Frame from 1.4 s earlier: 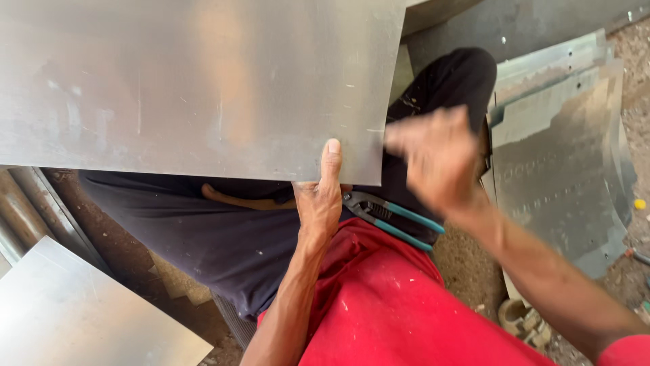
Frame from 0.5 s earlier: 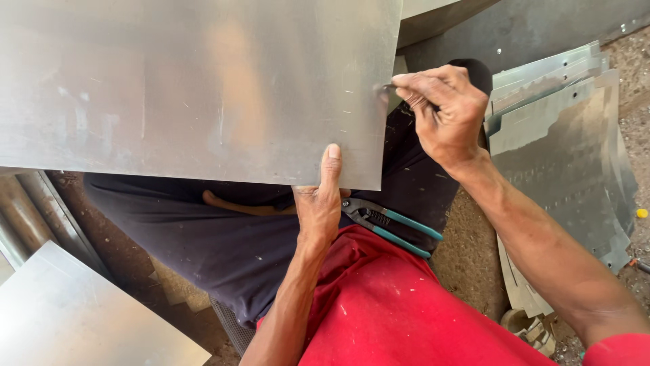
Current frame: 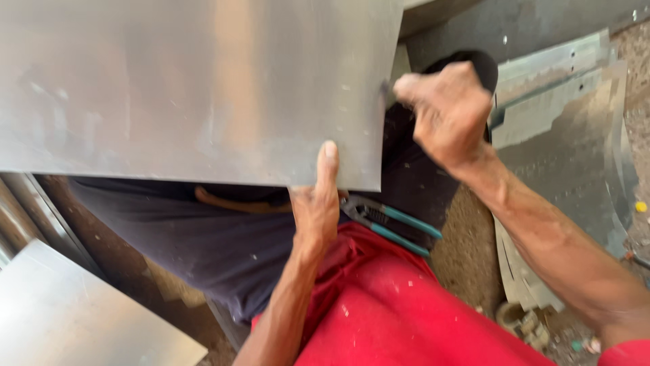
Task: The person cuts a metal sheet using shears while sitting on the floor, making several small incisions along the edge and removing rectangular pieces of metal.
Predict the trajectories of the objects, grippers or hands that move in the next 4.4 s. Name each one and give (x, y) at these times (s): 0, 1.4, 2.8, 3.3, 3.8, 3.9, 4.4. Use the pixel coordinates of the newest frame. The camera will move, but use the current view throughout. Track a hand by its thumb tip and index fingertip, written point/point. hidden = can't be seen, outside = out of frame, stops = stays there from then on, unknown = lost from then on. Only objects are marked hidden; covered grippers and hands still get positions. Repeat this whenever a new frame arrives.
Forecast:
large metal sheet: (198, 91) (360, 69) (213, 147) (218, 149) (195, 151) (190, 153) (190, 167)
teal-handled metal shears: (382, 219) (447, 184) (330, 217) (332, 216) (314, 219) (310, 216) (386, 198)
small dark metal template: (390, 89) (406, 182) stops
left hand: (327, 149)/(330, 147) (445, 117)/(439, 120) (249, 232)/(254, 230) (264, 240)/(270, 242) (270, 250)/(274, 254) (270, 252)/(273, 256) (264, 250)/(248, 238)
right hand: (403, 106)/(395, 99) (457, 240)/(434, 218) (370, 251)/(338, 236) (369, 248)/(358, 240) (347, 250)/(345, 243) (348, 246)/(344, 238) (412, 221)/(403, 219)

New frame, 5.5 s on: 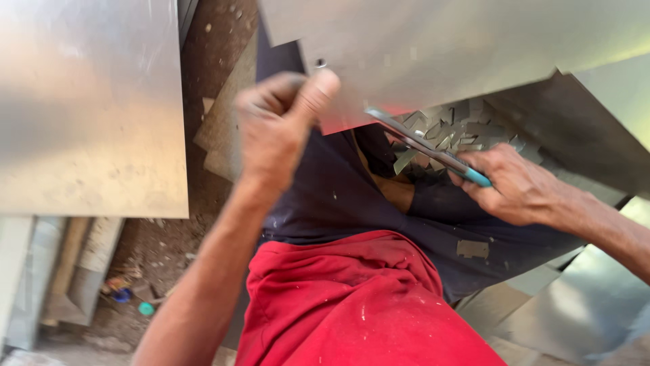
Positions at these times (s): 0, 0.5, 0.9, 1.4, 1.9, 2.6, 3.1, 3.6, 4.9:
large metal sheet: (437, 49) (535, 62) (583, 88) (557, 84) (471, 28) (461, 15) outside (597, 46) (621, 14)
teal-handled metal shears: (427, 149) (489, 255) (495, 241) (498, 230) (468, 192) (458, 198) (441, 235) stops
narrow metal offcut strip: hidden hidden hidden hidden hidden (462, 132) (440, 120) hidden (482, 163)
left hand: (330, 90)/(330, 105) (568, 186)/(561, 191) (580, 193)/(572, 200) (555, 187)/(550, 188) (458, 132)/(449, 127) (483, 122)/(469, 114) (416, 80)/(420, 59) (539, 120)/(547, 97) (528, 96)/(507, 105)
right hand: (462, 187)/(462, 180) (460, 298)/(451, 255) (477, 273)/(475, 239) (478, 256)/(469, 243) (481, 245)/(471, 231) (473, 247)/(468, 238) (480, 240)/(486, 231) (445, 155)/(434, 134) outside

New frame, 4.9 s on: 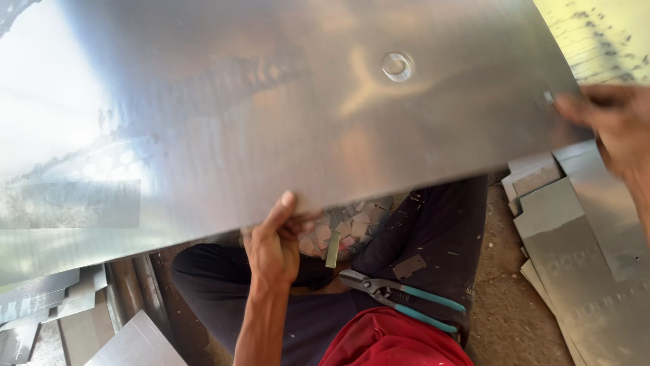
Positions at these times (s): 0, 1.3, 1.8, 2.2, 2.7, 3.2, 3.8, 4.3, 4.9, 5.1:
large metal sheet: (284, 112) (255, 87) (435, 36) stops
large metal sheet: (604, 66) (604, 66) (604, 66) outside (616, 166) outside outside (430, 120) (336, 130) (360, 141)
small dark metal template: (409, 266) (409, 266) (409, 266) (409, 266) (409, 266) (409, 266) (409, 266) (409, 266) (409, 266) (446, 271)
right hand: (560, 106)/(560, 105) (514, 75)/(567, 54) (525, 71)/(548, 47) (613, 241)/outside outside/(644, 280) outside outside (637, 321)/(624, 317) (573, 182)/(585, 183) (450, 280)/(453, 251)

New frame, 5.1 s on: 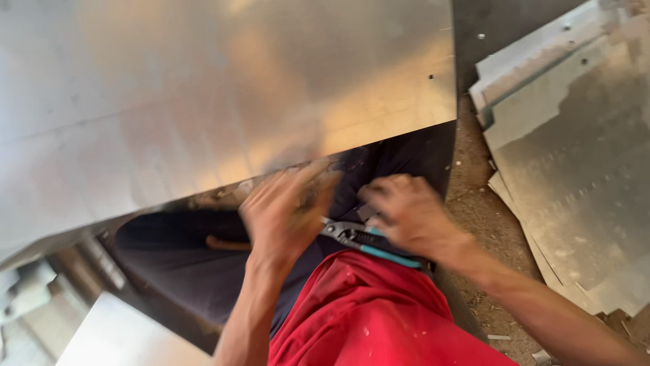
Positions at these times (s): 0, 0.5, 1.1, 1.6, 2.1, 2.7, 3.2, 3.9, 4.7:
large metal sheet: (223, 97) (253, 88) (248, 77) (246, 91) (234, 105) (204, 190) (212, 234) (210, 183) (259, 145)
teal-handled metal shears: (364, 241) (364, 241) (364, 241) (364, 241) (364, 241) (446, 234) (350, 230) (402, 193) (385, 198)
small dark metal template: (368, 213) (454, 123) (506, 136) (398, 153) (444, 161) stops
left hand: (326, 181)/(321, 163) (326, 133)/(378, 86) (336, 134)/(381, 90) (342, 143)/(382, 95) (399, 192)/(386, 161) (235, 249)/(232, 249) (287, 265)/(280, 254) (296, 212)/(298, 206) (341, 158)/(344, 154)
right hand: (372, 222)/(370, 193) (450, 129)/(455, 117) (515, 122)/(509, 114) (420, 148)/(428, 133) (398, 207)/(409, 183) (464, 255)/(462, 241) (415, 245)/(386, 231) (436, 244)/(417, 223) (392, 255)/(376, 240)

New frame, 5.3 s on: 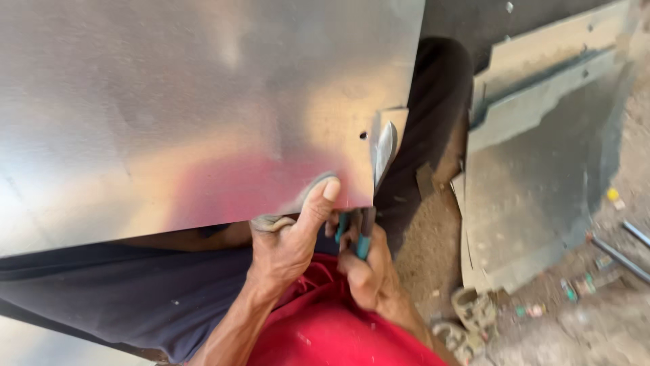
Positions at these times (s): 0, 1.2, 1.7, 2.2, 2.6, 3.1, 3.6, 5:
large metal sheet: (203, 112) (159, 68) (273, 38) (291, 53) (184, 107) (134, 172) (133, 182) (200, 98)
teal-handled metal shears: (372, 193) (433, 230) (456, 200) (474, 189) (399, 275) (248, 294) (232, 297) (415, 237)
left hand: (326, 188)/(330, 187) (328, 178)/(326, 155) (433, 125)/(426, 113) (439, 132)/(436, 121) (340, 186)/(341, 176) (216, 248)/(192, 222) (215, 260)/(192, 226) (364, 149)/(356, 131)
right hand: (343, 257)/(334, 233) (389, 261)/(380, 248) (365, 245)/(352, 219) (381, 243)/(369, 227) (393, 309)/(368, 283) (381, 258)/(350, 230) (354, 246)/(352, 231) (373, 269)/(363, 249)

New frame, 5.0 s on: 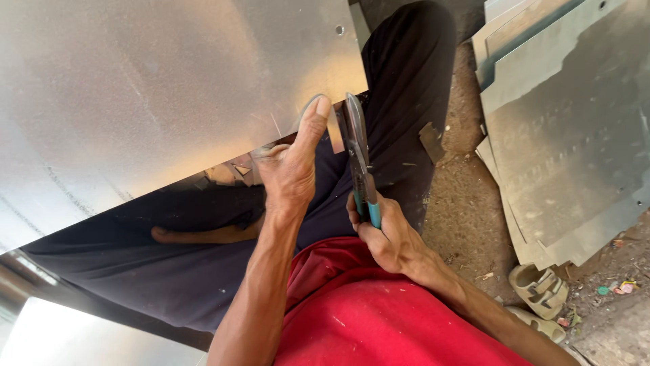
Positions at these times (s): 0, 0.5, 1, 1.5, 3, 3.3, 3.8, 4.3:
large metal sheet: (173, 97) (160, 108) (142, 118) (126, 133) (169, 115) (167, 118) (166, 107) (164, 100)
teal-handled metal shears: (361, 165) (367, 171) (390, 176) (387, 182) (390, 154) (387, 151) (358, 172) (390, 153)
left hand: (323, 113)/(316, 101) (325, 130)/(314, 120) (305, 136)/(300, 128) (284, 152)/(290, 143) (295, 129)/(308, 121) (291, 125)/(300, 116) (303, 110)/(302, 103) (321, 103)/(327, 103)
right hand: (366, 231)/(355, 214) (372, 237)/(358, 227) (409, 244)/(387, 221) (410, 242)/(387, 218) (421, 209)/(408, 190) (425, 201)/(415, 191) (355, 255)/(340, 228) (418, 206)/(420, 197)

